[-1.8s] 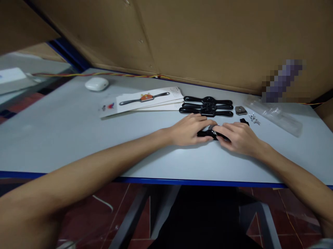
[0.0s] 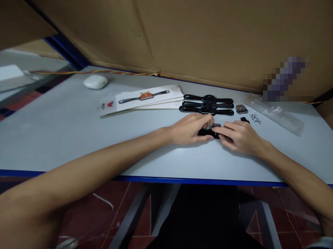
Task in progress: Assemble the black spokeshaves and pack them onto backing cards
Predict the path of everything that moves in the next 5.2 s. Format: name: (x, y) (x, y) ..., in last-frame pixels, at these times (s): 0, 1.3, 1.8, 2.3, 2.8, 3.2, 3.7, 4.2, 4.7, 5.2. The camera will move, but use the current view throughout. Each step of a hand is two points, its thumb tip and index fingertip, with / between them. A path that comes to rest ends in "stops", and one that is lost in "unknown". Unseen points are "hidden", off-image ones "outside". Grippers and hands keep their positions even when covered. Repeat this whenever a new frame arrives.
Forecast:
left hand: (212, 137)/(208, 128) (212, 136)/(209, 131) (212, 137)/(209, 130) (209, 137)/(208, 131) (209, 137)/(211, 128) (211, 135)/(215, 126) stops
right hand: (221, 134)/(212, 132) (226, 134)/(214, 132) (226, 132)/(215, 130) (224, 131)/(217, 132) (223, 131)/(221, 133) (222, 132)/(221, 134) (223, 131)/(221, 134) (222, 132)/(216, 131) (220, 135)/(216, 136) (220, 137)/(214, 138)

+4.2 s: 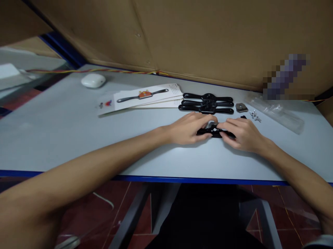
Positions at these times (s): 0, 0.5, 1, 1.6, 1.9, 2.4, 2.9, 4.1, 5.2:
right hand: (222, 131)/(216, 130) (220, 133)/(216, 135) (220, 136)/(214, 137) (221, 133)/(209, 130) (220, 130)/(217, 130) (216, 128)/(219, 133) (222, 129)/(212, 129) stops

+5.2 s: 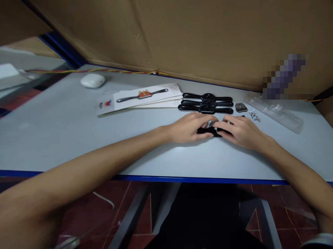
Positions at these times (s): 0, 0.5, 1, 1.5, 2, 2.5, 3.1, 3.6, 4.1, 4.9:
black spokeshave body: (207, 110) (207, 110) (207, 110) (207, 110) (207, 110) (208, 109) (208, 111) (210, 112) (214, 123) (215, 125)
grey slotted steel blade: (241, 107) (241, 107) (241, 107) (241, 107) (241, 107) (241, 107) (242, 107) (242, 107) (221, 120) (218, 120)
left hand: (213, 135)/(216, 125) (212, 134)/(216, 125) (212, 134)/(215, 126) (212, 134)/(215, 126) (211, 135)/(215, 126) (199, 109)/(198, 113) (198, 115)/(200, 108) (199, 115)/(203, 112) (200, 120)/(207, 124) (204, 122)/(208, 123)
right hand: (219, 129)/(213, 127) (216, 130)/(216, 127) (213, 130)/(217, 127) (212, 130)/(217, 130) (247, 109)/(251, 112) (246, 110)/(243, 108) (240, 111)/(235, 106) (243, 107)/(239, 101) (224, 117)/(218, 120) (223, 118)/(214, 120)

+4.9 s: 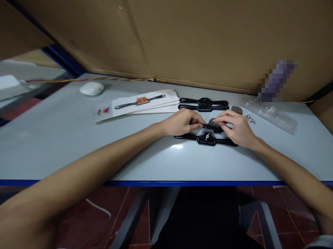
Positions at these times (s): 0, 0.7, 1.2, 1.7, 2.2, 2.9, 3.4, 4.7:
small black cap plate: (240, 123) (240, 123) (240, 122) (240, 121) (241, 120) (206, 122) (208, 123) (210, 124)
left hand: (201, 125)/(206, 126) (199, 124)/(201, 126) (201, 126)/(206, 119) (204, 128)/(207, 119) (203, 128)/(207, 120) (203, 127)/(208, 119) (204, 125)/(206, 120) (207, 124)/(205, 120)
right hand: (219, 122)/(210, 124) (236, 116)/(230, 115) (239, 124)/(240, 123) (239, 126)/(238, 124) (241, 124)/(237, 120) (212, 123)/(204, 116) (251, 109)/(250, 109) (242, 117)/(241, 116)

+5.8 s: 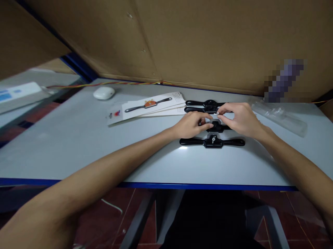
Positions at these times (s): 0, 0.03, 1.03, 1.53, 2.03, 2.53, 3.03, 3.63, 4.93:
silver thumb screw: (217, 115) (217, 115) (214, 123) (213, 123) (214, 123) (215, 124) (214, 123) hidden (215, 125)
right hand: (219, 116)/(216, 117) (219, 116)/(216, 117) (218, 122)/(212, 124) (217, 122)/(211, 126) (218, 121)/(212, 124) (219, 123)/(215, 128) (220, 124)/(213, 126) (219, 127)/(207, 128) (216, 126)/(220, 131)

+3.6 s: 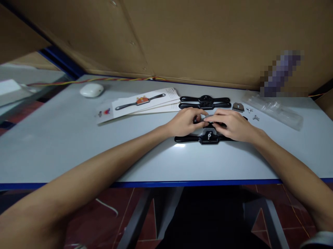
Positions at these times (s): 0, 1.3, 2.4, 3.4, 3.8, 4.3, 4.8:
right hand: (215, 123)/(203, 124) (212, 122)/(217, 127) (214, 123)/(214, 126) (215, 121)/(216, 126) (213, 123)/(215, 128) (212, 122)/(206, 121) (211, 122)/(209, 123)

